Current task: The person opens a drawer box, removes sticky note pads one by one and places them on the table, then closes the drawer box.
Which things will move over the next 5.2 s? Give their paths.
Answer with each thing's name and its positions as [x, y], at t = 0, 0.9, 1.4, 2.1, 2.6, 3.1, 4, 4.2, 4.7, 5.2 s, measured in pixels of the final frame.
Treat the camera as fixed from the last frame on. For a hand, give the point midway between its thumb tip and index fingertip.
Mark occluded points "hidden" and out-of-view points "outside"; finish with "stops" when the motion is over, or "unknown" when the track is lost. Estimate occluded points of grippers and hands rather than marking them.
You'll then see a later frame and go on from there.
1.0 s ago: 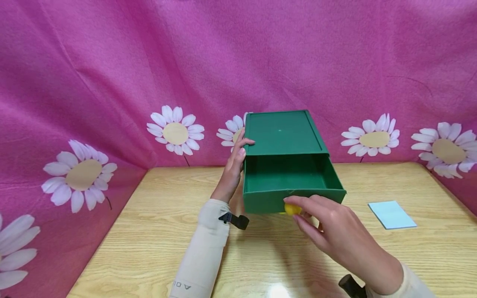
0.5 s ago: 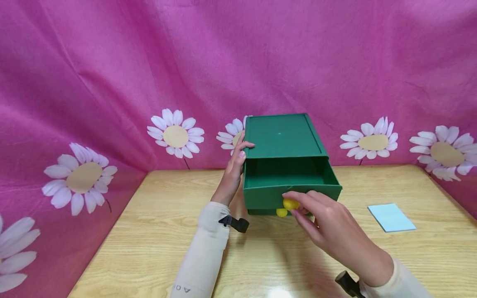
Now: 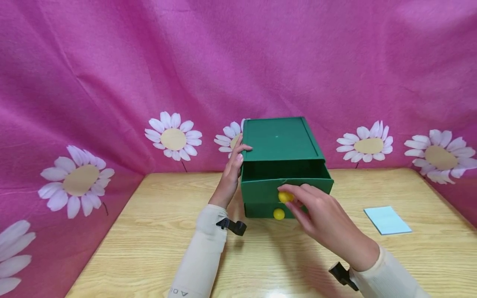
green drawer with yellow knob: [286, 189] [284, 177] [282, 173] stops
right hand: [283, 198] [281, 184] [280, 179] [279, 178] [279, 177] [279, 176] [286, 190] [284, 193] [279, 196] [277, 197]

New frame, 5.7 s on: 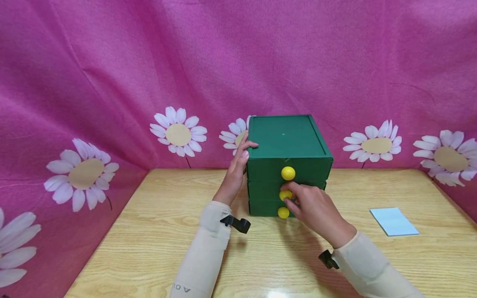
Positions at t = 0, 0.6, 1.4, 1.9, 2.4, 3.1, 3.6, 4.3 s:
green drawer with yellow knob: [286, 192] [287, 194] [288, 200] [288, 203] [288, 205] [290, 210] [290, 214] [290, 215]
right hand: [283, 196] [284, 199] [285, 205] [286, 207] [286, 211] [287, 218] [288, 222] [289, 224]

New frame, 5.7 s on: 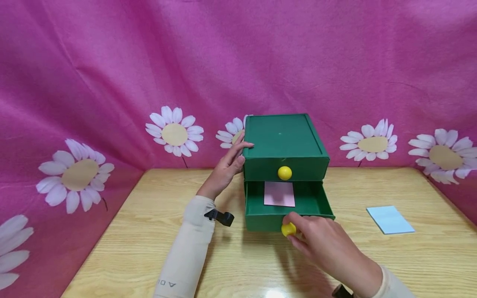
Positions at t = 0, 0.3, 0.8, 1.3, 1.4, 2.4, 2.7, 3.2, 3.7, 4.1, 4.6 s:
green drawer with yellow knob: [288, 222] [289, 223] [289, 227] [290, 231] [289, 232] [289, 236] [289, 236] [289, 237] [290, 243] stops
right hand: [288, 232] [288, 234] [288, 238] [289, 244] [289, 245] [287, 250] [286, 249] [286, 250] [288, 260] [288, 260] [291, 251]

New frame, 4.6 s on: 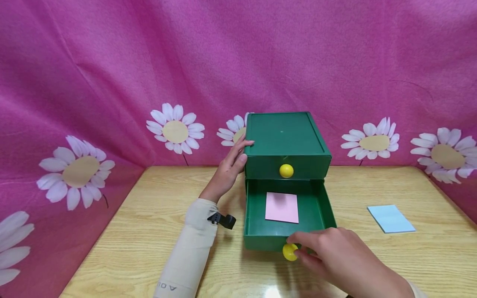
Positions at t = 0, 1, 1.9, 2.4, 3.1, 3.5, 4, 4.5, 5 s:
right hand: [293, 249] [297, 214] [285, 208] [285, 211] [289, 214] [291, 220] [290, 218] [289, 213] [288, 211]

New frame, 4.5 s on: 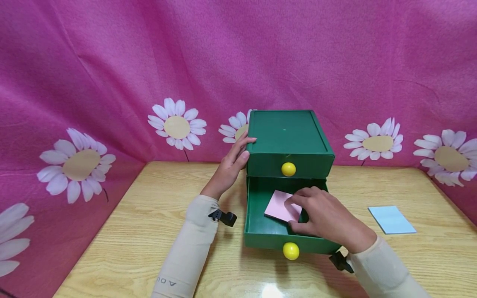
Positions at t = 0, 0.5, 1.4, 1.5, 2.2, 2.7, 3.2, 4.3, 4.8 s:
pink sticky note pad: [283, 207] [283, 204] [289, 202] [291, 202] [313, 201] [331, 200] [346, 201] [363, 200] [362, 204]
right hand: [290, 212] [289, 210] [296, 210] [298, 210] [318, 208] [336, 210] [349, 207] [362, 203] [360, 207]

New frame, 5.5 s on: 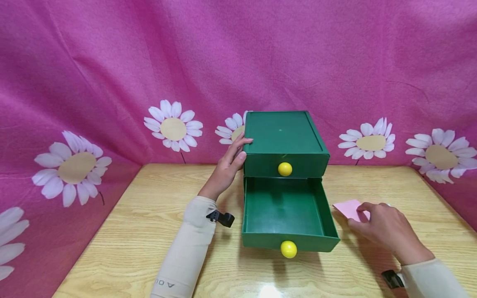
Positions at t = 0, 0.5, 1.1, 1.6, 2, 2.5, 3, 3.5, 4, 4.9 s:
pink sticky note pad: [353, 210] [349, 217] [349, 217] [349, 217] [350, 217] [351, 219] stops
right hand: [352, 215] [350, 222] [348, 225] [350, 225] [350, 226] [351, 227] [350, 226] [348, 210] [338, 200] [334, 200]

